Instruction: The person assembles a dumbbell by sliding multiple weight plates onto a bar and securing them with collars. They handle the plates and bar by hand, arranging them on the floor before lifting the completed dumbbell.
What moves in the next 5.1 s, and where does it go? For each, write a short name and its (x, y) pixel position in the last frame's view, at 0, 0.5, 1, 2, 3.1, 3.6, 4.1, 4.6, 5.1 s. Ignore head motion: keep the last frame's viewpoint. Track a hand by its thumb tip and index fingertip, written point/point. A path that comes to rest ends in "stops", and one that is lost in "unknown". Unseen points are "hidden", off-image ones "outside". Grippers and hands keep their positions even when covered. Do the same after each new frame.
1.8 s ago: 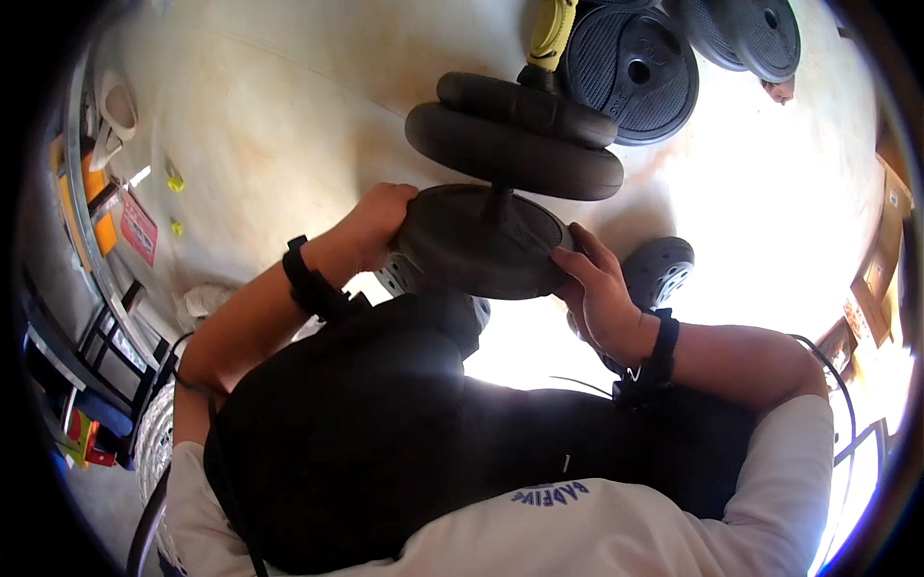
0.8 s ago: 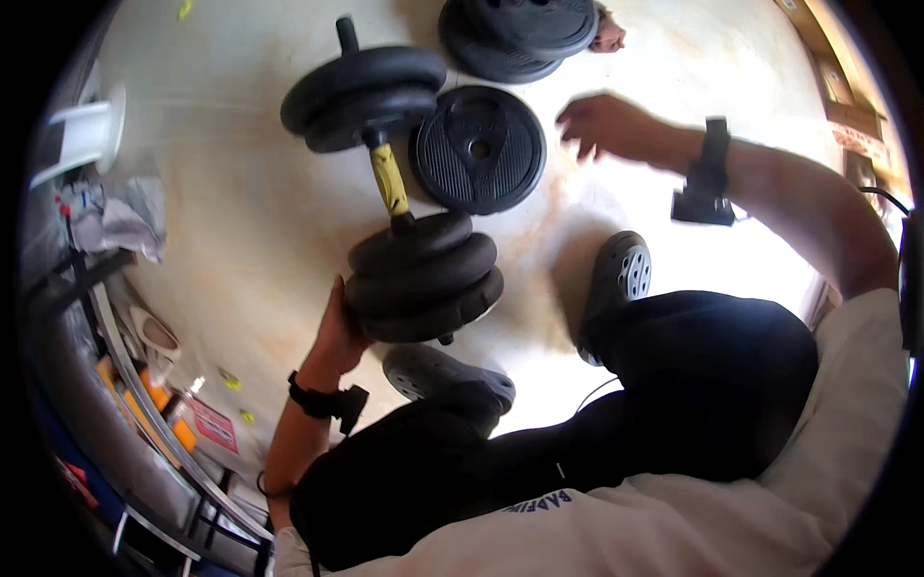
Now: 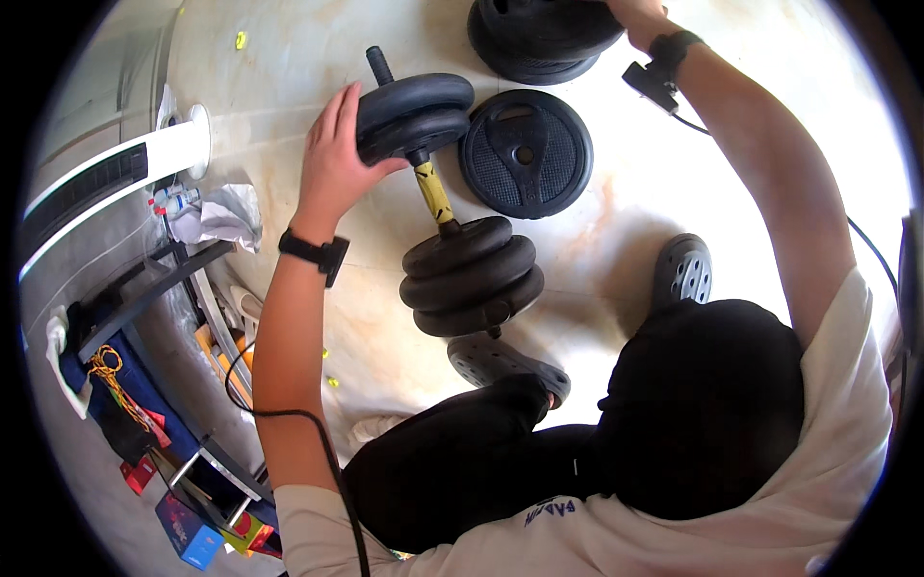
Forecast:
black weight plate: (546, 14) outside (344, 62) hidden (366, 69) (372, 64) (366, 68) (358, 71) (368, 68)
left hand: (399, 151)/(354, 88) (415, 143)/(381, 90) (417, 149)/(377, 100) (412, 135)/(338, 71) (305, 91)/(319, 83) (309, 85)/(325, 79) (301, 87)/(325, 81) (291, 82)/(325, 76) (292, 84)/(325, 79)
right hand: outside outside (348, 62)/(334, 44) (338, 63)/(357, 42) (377, 22)/(396, 16) (381, 9)/(394, 18) (375, 15)/(396, 22) (369, 8)/(392, 11) unknown

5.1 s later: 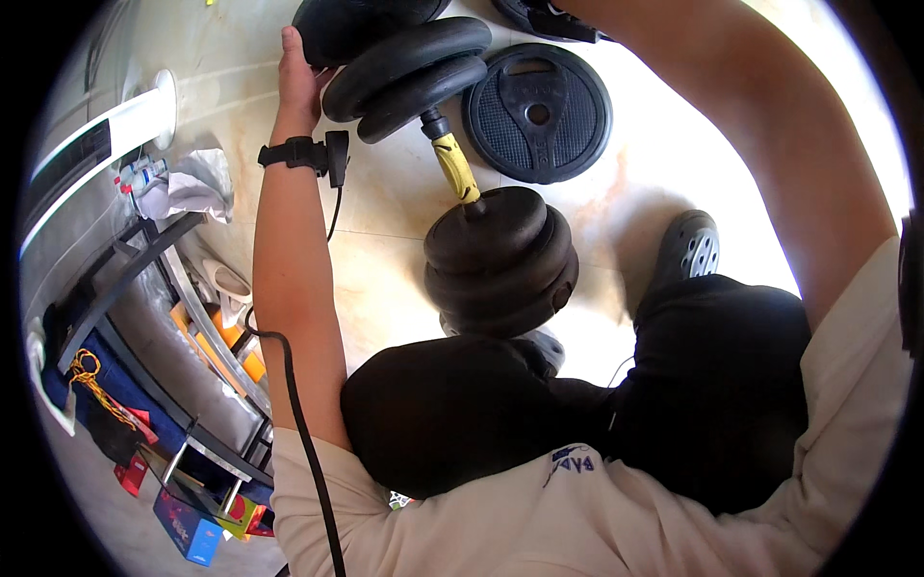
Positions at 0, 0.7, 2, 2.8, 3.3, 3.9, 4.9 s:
black weight plate: (367, 17) (367, 17) (352, 34) (376, 43) (381, 26) (393, 30) (379, 49)
left hand: (280, 33)/(316, 28) (282, 38)/(328, 28) (295, 51)/(329, 38) (348, 55)/(337, 32) (355, 36)/(328, 15) (350, 37)/(334, 15) (453, 137)/(466, 140)

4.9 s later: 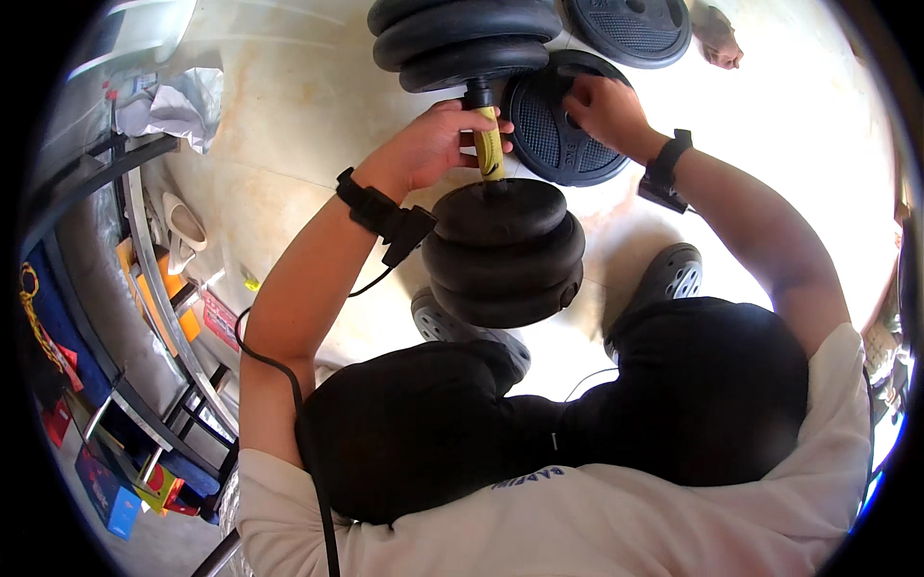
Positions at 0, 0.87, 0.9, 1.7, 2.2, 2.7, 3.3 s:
dumbbell with yellow grip and black plates: (488, 144) (493, 159) (494, 162) (479, 166) stops
black weight plate: (507, 304) (510, 304) (512, 306) (502, 313) (482, 320) (488, 325) (495, 328)
black weight plate: (448, 4) (463, 15) (464, 18) (426, 27) (431, 26) (440, 31) (444, 20)
left hand: (490, 113)/(499, 121) (517, 124)/(504, 131) (516, 125)/(504, 132) (504, 128)/(498, 133) (505, 139)/(478, 144) (505, 152)/(483, 149) (509, 152)/(484, 147)
right hand: (567, 95)/(577, 97) (533, 130)/(561, 161) (534, 131)/(562, 162) (582, 187)/(587, 208) (570, 242)/(553, 270) (556, 246)/(549, 265) (586, 263)/(566, 281)

